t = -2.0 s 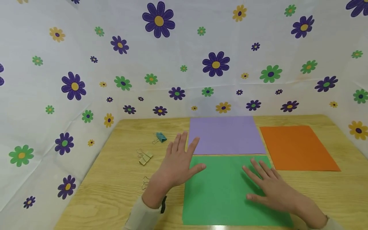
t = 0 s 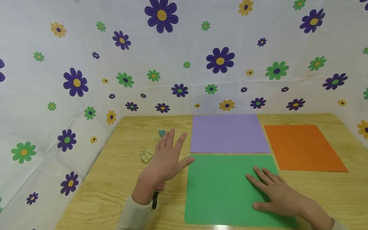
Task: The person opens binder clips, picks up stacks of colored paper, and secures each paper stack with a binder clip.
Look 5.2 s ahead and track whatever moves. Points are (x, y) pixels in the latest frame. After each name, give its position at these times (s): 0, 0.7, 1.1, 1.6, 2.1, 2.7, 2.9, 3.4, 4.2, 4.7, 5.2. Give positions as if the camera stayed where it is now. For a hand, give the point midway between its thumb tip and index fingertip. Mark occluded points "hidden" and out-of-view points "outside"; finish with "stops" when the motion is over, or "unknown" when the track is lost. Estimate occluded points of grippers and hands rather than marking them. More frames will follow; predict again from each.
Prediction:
pink binder clip: (160, 187) (160, 187) (160, 187) (160, 187) (160, 187) (158, 182) (157, 183) (158, 182) (159, 180) (161, 175) (174, 162)
left hand: (183, 144) (169, 149) (160, 154) (157, 165) (153, 173) (147, 176) (146, 176) (149, 173) (154, 170) (155, 168) (161, 159)

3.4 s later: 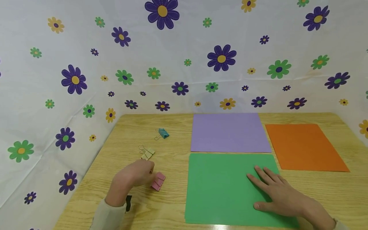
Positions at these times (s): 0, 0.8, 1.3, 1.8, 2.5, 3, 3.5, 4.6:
pink binder clip: (158, 181) (159, 179) (161, 174) (174, 162) (175, 156) (178, 162) stops
left hand: (149, 172) (154, 169) (155, 167) (162, 158) (163, 153) (165, 158) (166, 159) (165, 162)
right hand: (240, 185) (240, 183) (240, 183) (240, 183) (240, 183) (243, 182) (245, 180) (249, 175)

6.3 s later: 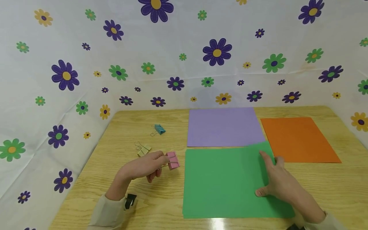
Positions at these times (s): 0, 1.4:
right hand: (247, 169) (254, 172)

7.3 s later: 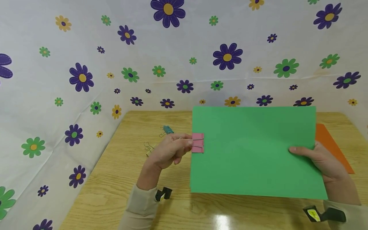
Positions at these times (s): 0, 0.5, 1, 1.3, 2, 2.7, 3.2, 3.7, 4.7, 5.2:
pink binder clip: (198, 143) (195, 145) (194, 148) (194, 150) (195, 156) (196, 165) (198, 167) (198, 168) (198, 170) (197, 172)
green paper stack: (256, 151) (251, 151) (250, 152) (249, 155) (248, 161) (247, 170) (247, 173) (247, 174) (245, 177) (244, 178)
left hand: (188, 140) (184, 144) (183, 145) (183, 147) (184, 153) (186, 162) (188, 166) (188, 168) (187, 171) (186, 172)

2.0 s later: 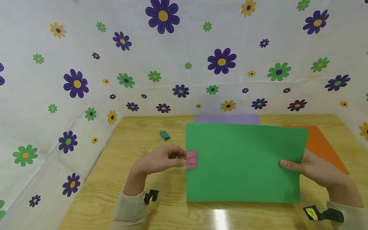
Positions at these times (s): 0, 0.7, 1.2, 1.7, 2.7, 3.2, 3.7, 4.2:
pink binder clip: (191, 160) (193, 169) (195, 171) (195, 172) (195, 174) (194, 176) (195, 177) (195, 180)
green paper stack: (244, 164) (244, 173) (244, 176) (244, 177) (242, 180) (241, 181) (240, 183) (240, 187)
left hand: (180, 157) (182, 167) (184, 170) (185, 173) (184, 175) (183, 176) (183, 178) (183, 181)
right hand: (268, 150) (267, 158) (267, 163) (266, 165) (264, 169) (266, 174) (267, 172) (275, 180)

